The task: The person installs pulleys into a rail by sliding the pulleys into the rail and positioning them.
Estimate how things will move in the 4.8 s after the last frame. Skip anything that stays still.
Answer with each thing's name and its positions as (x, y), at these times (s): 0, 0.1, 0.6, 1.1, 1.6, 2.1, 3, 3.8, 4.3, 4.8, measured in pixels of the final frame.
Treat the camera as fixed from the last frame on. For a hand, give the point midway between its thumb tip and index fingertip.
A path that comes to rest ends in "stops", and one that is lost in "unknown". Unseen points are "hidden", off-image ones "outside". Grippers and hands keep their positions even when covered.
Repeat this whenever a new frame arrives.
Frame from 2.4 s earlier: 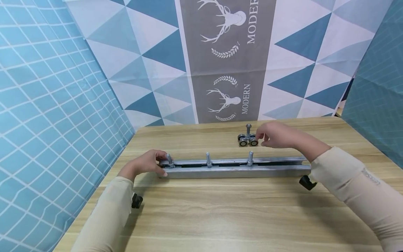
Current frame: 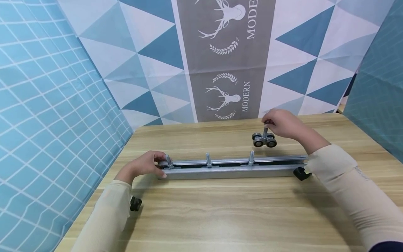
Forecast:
four-wheeled metal pulley with bolt: (264, 138) (267, 138) (280, 141) (295, 145) (311, 147) (326, 150) (323, 162) (317, 164) (315, 163) (312, 163)
right hand: (262, 125) (265, 125) (280, 128) (297, 131) (316, 132) (330, 135) (324, 150) (317, 153) (315, 154) (311, 155)

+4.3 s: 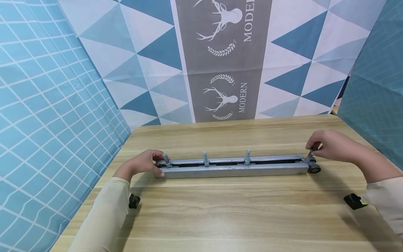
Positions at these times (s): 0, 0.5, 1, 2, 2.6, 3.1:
four-wheeled metal pulley with bolt: (309, 162) (306, 161) (302, 161) (295, 160) (292, 160) (290, 160)
right hand: (309, 153) (305, 154) (301, 154) (294, 154) (291, 154) (289, 154)

